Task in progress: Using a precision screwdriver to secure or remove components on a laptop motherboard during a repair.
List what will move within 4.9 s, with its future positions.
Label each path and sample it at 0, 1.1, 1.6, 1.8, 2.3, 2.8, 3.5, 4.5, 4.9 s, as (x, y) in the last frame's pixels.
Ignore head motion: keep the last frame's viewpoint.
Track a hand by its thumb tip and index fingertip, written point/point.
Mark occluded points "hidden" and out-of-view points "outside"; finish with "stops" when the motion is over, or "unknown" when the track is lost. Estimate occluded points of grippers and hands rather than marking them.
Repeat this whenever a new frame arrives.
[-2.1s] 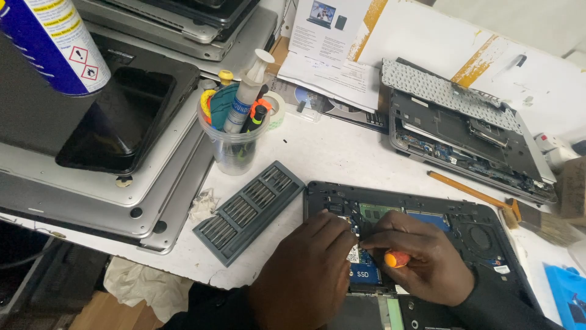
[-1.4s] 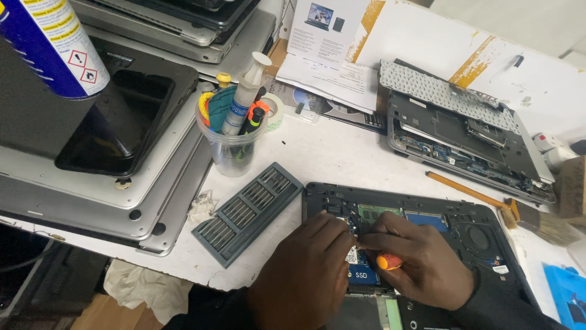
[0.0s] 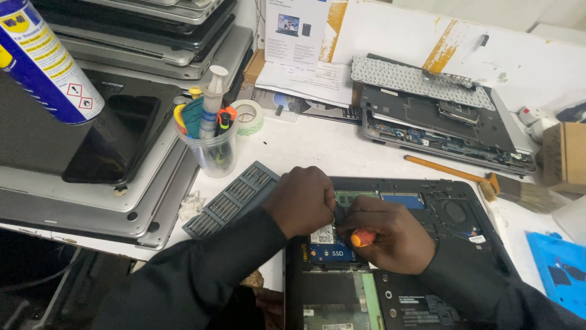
left hand: (324, 209)/(330, 215) (332, 213)/(331, 218) (323, 243)/(332, 238) (325, 245)/(334, 244) (336, 228)/(334, 226) (338, 232)/(335, 227) (340, 232)/(336, 229) stops
right hand: (343, 237)/(338, 235) (346, 237)/(338, 235) (353, 243)/(345, 236) (356, 247)/(345, 239) stops

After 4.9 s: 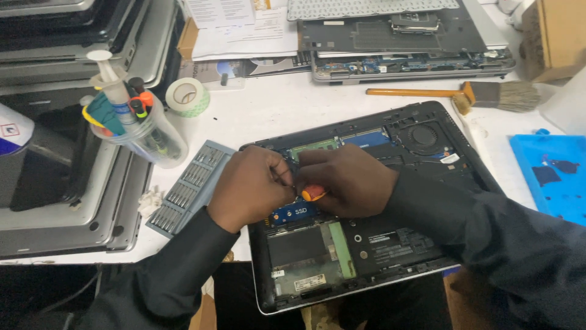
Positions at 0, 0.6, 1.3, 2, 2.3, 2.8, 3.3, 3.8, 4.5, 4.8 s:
orange and red precision screwdriver: (312, 193) (313, 192) (313, 191) (461, 108) (569, 196) (458, 236) (440, 258) (540, 272) (490, 283) (488, 282)
left hand: (297, 186)/(291, 185) (294, 186)/(293, 183) (291, 189)/(291, 185) (328, 258)/(312, 195) (329, 259)/(314, 193) (325, 232)/(310, 172) (309, 236)/(308, 182) (238, 239)/(232, 219) (288, 303)/(294, 270) unknown
right hand: (315, 195)/(298, 187) (317, 194)/(300, 187) (317, 194)/(299, 189) (420, 104)/(410, 107) (542, 179)/(505, 184) (428, 255)/(433, 228) (423, 286)/(421, 262) (486, 288)/(510, 268) (456, 302)/(469, 285) (468, 291)/(460, 287)

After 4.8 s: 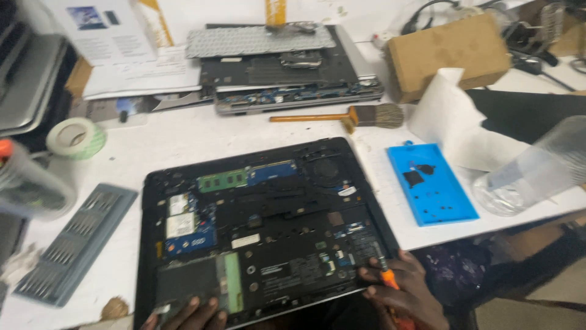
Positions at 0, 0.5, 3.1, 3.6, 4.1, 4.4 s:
orange and red precision screwdriver: (390, 282) (434, 252) (412, 287) (357, 281) (452, 276) (425, 239)
right hand: (376, 295)/(368, 293) (409, 266)/(403, 246) (428, 303)/(401, 281) (388, 279)/(375, 262) (428, 284)/(410, 271) (405, 262)/(406, 245)

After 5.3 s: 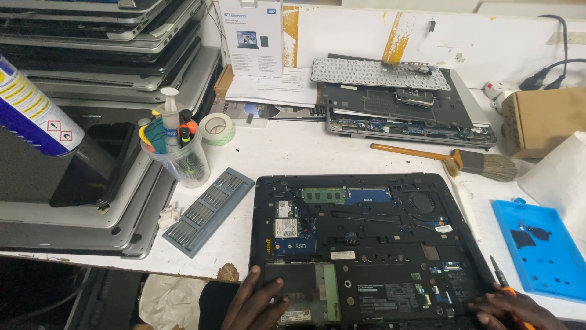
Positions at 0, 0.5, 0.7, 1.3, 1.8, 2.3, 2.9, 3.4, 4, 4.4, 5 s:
orange and red precision screwdriver: (510, 294) (511, 295) (511, 295) (516, 294) (532, 297) (467, 300) (456, 301) (442, 299) (447, 300) (442, 297) (441, 298)
left hand: (285, 321)/(286, 293) (281, 322)/(286, 294) (276, 323)/(264, 277) (277, 317)/(282, 293) (275, 306)/(300, 314) (277, 251)/(312, 226) (287, 234)/(306, 236) (286, 230)/(299, 235) (291, 226)/(297, 237) (293, 228)/(306, 234) (288, 222)/(300, 226)
right hand: (482, 310)/(486, 293) (482, 311)/(482, 293) (479, 311)/(485, 294) (491, 309)/(494, 291) (510, 299)/(504, 268) (441, 296)/(444, 262) (425, 296)/(430, 260) (412, 294)/(417, 266) (419, 296)/(426, 263) (414, 291)/(421, 262) (415, 293)/(420, 260)

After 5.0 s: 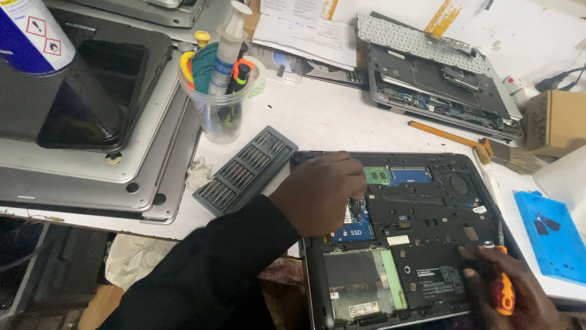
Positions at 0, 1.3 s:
left hand: (340, 196)/(354, 201) (342, 219)/(352, 209)

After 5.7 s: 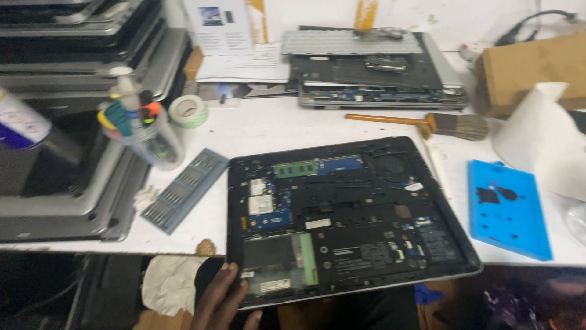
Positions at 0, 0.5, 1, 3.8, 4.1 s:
orange and red precision screwdriver: hidden hidden (453, 254) (390, 241) (259, 175)
left hand: (258, 320)/(236, 269) (250, 318)/(228, 280) (235, 287)/(238, 279) (177, 188)/(176, 188) (188, 177)/(185, 180)

